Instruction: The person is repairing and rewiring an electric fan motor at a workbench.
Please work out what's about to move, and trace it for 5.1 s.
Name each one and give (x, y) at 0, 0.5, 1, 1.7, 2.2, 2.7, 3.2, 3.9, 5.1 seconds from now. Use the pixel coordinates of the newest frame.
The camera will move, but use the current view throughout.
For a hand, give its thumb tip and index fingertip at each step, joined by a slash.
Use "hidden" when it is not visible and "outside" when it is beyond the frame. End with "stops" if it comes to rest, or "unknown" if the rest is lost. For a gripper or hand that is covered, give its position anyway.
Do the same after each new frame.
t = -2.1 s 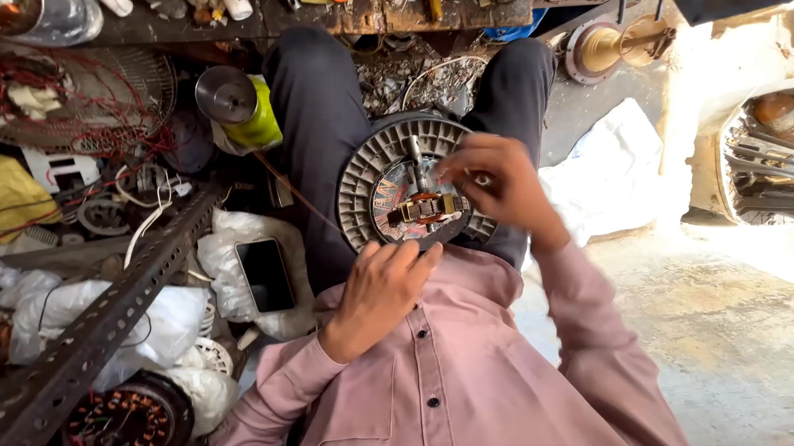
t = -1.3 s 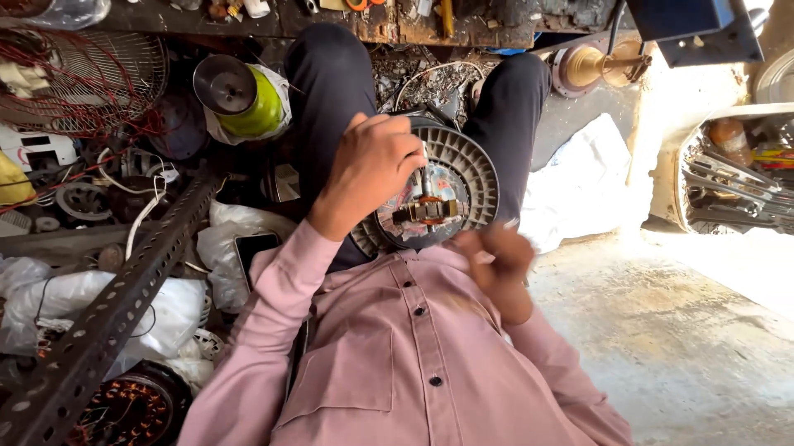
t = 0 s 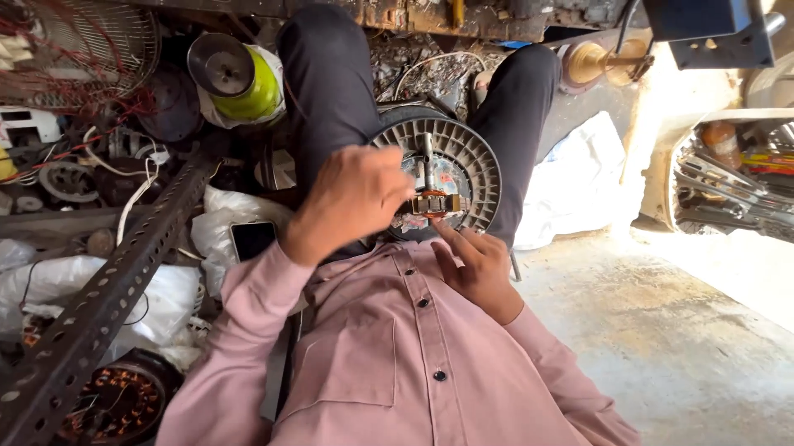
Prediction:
thin copper winding wire: (325, 139) (343, 102) (303, 171) (338, 96) (305, 171) (329, 136) (362, 60) (319, 158) (350, 93)
left hand: (415, 185)/(399, 191) (446, 160)/(439, 160) (409, 259)/(425, 238) (435, 155)/(422, 151) (428, 264)/(436, 242) (418, 205)/(408, 196) (459, 121)/(444, 130) (414, 254)/(429, 244) (449, 154)/(430, 146)
right hand: (434, 246)/(433, 219) (436, 169)/(433, 171) (459, 184)/(459, 167) (440, 175)/(450, 159) (445, 198)/(436, 189) (441, 242)/(440, 214) (434, 162)/(429, 156) (453, 223)/(453, 212) (449, 173)/(451, 163)

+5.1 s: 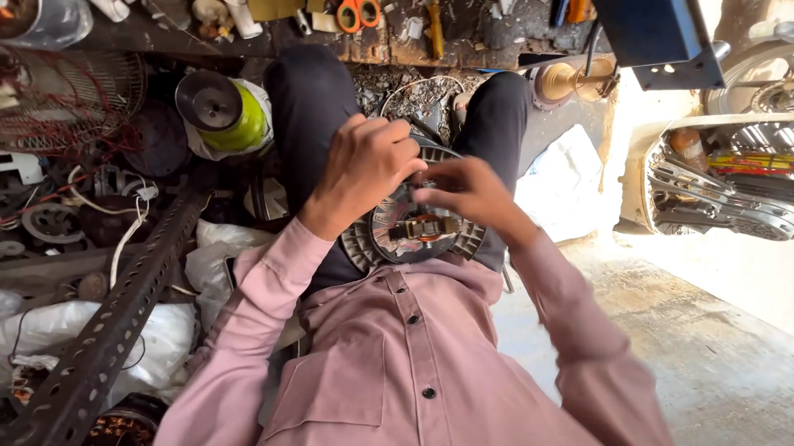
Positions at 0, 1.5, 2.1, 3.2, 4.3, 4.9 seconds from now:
thin copper winding wire: (325, 114) (285, 200) (303, 101) (309, 141) (303, 138) (304, 125)
left hand: (425, 169)/(405, 163) (406, 273)/(406, 264) (422, 158)/(408, 155) (400, 184)/(383, 187) (403, 180)/(388, 177) (447, 193)/(435, 198)
right hand: (426, 187)/(427, 176) (438, 245)/(433, 232) (427, 169)/(424, 157) (427, 251)/(419, 226) (430, 251)/(428, 228) (431, 180)/(427, 176)

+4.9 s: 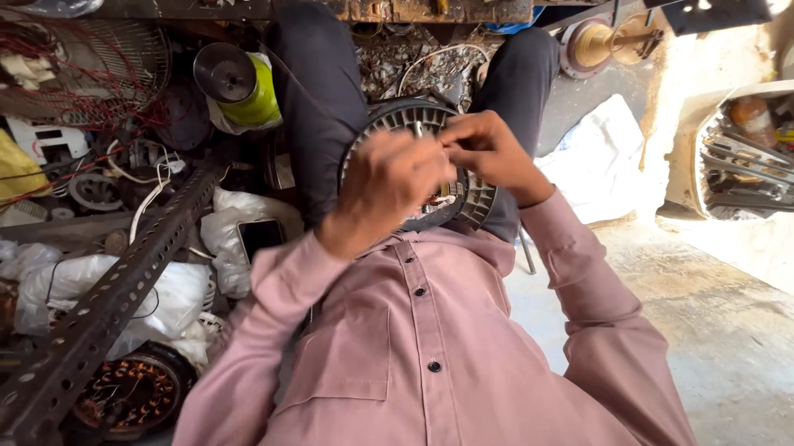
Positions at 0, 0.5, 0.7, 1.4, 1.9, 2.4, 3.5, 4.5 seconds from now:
thin copper winding wire: (313, 102) (296, 160) (316, 114) (320, 137) (319, 144) (313, 136) (313, 122) (274, 130)
left hand: (450, 168)/(437, 172) (408, 231)/(420, 219) (410, 232)/(415, 225) (411, 226)/(411, 220) (410, 228)/(418, 215) (406, 230)/(410, 224) (434, 195)/(438, 200) (388, 201)/(381, 198)
right hand: (439, 159)/(436, 155) (455, 180)/(452, 174) (449, 202)/(451, 183) (450, 204)/(454, 187) (442, 215)/(450, 189) (438, 225)/(435, 210) (437, 180)/(433, 173) (428, 240)/(420, 217)

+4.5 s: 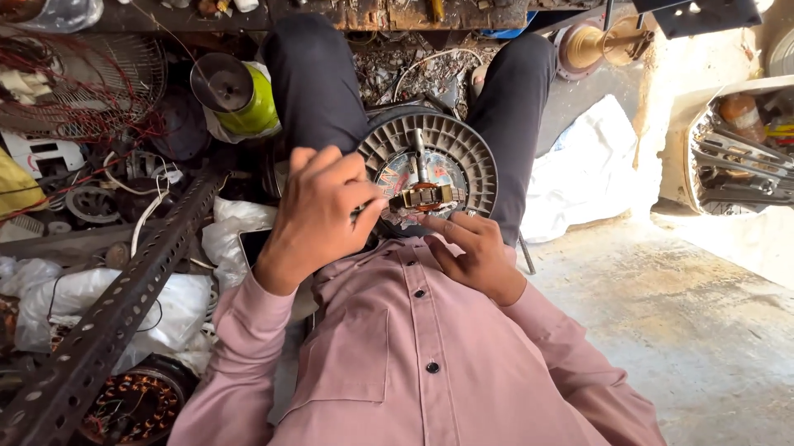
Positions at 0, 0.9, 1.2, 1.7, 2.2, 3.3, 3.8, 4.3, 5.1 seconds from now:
thin copper winding wire: (270, 139) (301, 106) (309, 154) (303, 97) (298, 80) (315, 157) (314, 165) (314, 153) (312, 84)
left hand: (386, 204)/(378, 202) (426, 159)/(426, 165) (423, 243)/(434, 223) (402, 181)/(394, 182) (406, 164)/(398, 160) (424, 258)/(432, 240) (438, 226)/(438, 222) (425, 243)/(422, 237) (422, 155)/(408, 150)
right hand: (427, 242)/(418, 219) (428, 169)/(423, 165) (434, 191)/(426, 184) (437, 244)/(430, 220) (433, 250)/(425, 219) (450, 200)/(449, 190) (442, 213)/(442, 202) (441, 226)/(439, 217) (434, 233)/(446, 224)

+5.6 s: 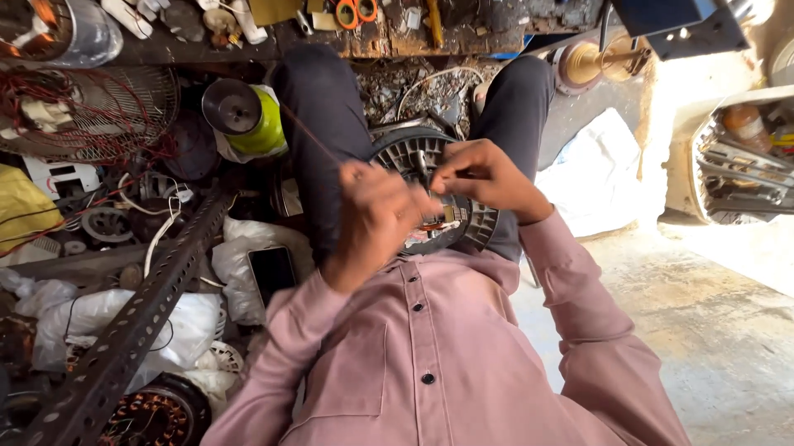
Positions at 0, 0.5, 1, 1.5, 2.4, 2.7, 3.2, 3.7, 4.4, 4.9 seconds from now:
thin copper winding wire: (313, 139) (318, 177) (339, 162) (339, 105) (327, 197) (304, 205) (337, 133) (343, 162) (324, 153) (329, 150)
left hand: (436, 204)/(431, 205) (414, 254)/(417, 246) (417, 265)/(405, 265) (423, 155)/(417, 160) (422, 264)/(432, 253) (411, 248)/(402, 248) (425, 183)/(414, 181) (460, 259)/(461, 241) (450, 267)/(462, 265) (451, 279)/(463, 280)
right hand: (442, 185)/(437, 184) (441, 235)/(432, 219) (444, 248)/(437, 235) (465, 249)/(468, 248) (467, 217)/(457, 220) (450, 258)/(438, 238) (466, 205)/(473, 201) (458, 219)/(452, 213) (449, 190)/(444, 186) (452, 185)/(446, 185)

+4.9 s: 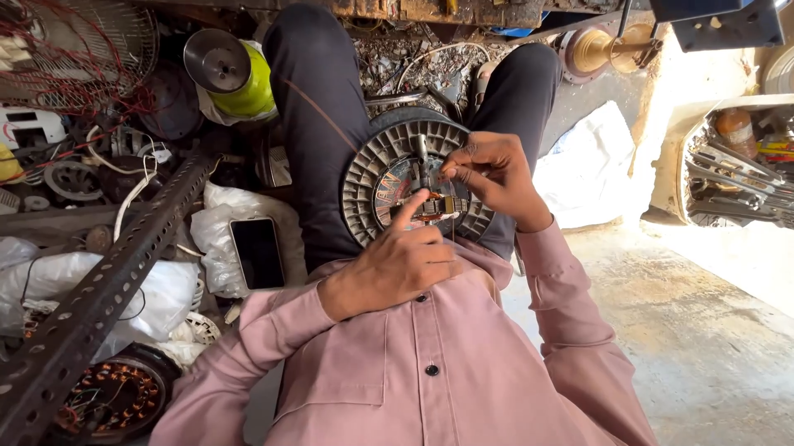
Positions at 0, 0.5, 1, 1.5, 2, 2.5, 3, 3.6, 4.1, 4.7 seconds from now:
thin copper winding wire: (323, 116) (335, 119) (340, 119) (334, 82) (317, 111) (310, 154) (316, 82) (326, 115) (307, 140) (314, 107)
left hand: (447, 268)/(459, 270) (456, 274)/(460, 270) (423, 267)/(422, 257) (417, 161)/(401, 155) (450, 199)/(448, 194) (412, 244)/(422, 233) (416, 184)/(402, 185) (468, 216)/(450, 215) (416, 257)/(425, 233) (413, 192)/(399, 186)
right hand: (452, 168)/(447, 167) (443, 173)/(444, 170) (442, 221)/(437, 207) (459, 215)/(464, 221) (446, 169)/(441, 167) (450, 205)/(446, 211) (437, 240)/(429, 218) (446, 183)/(442, 176) (470, 193)/(458, 180) (437, 240)/(434, 219)

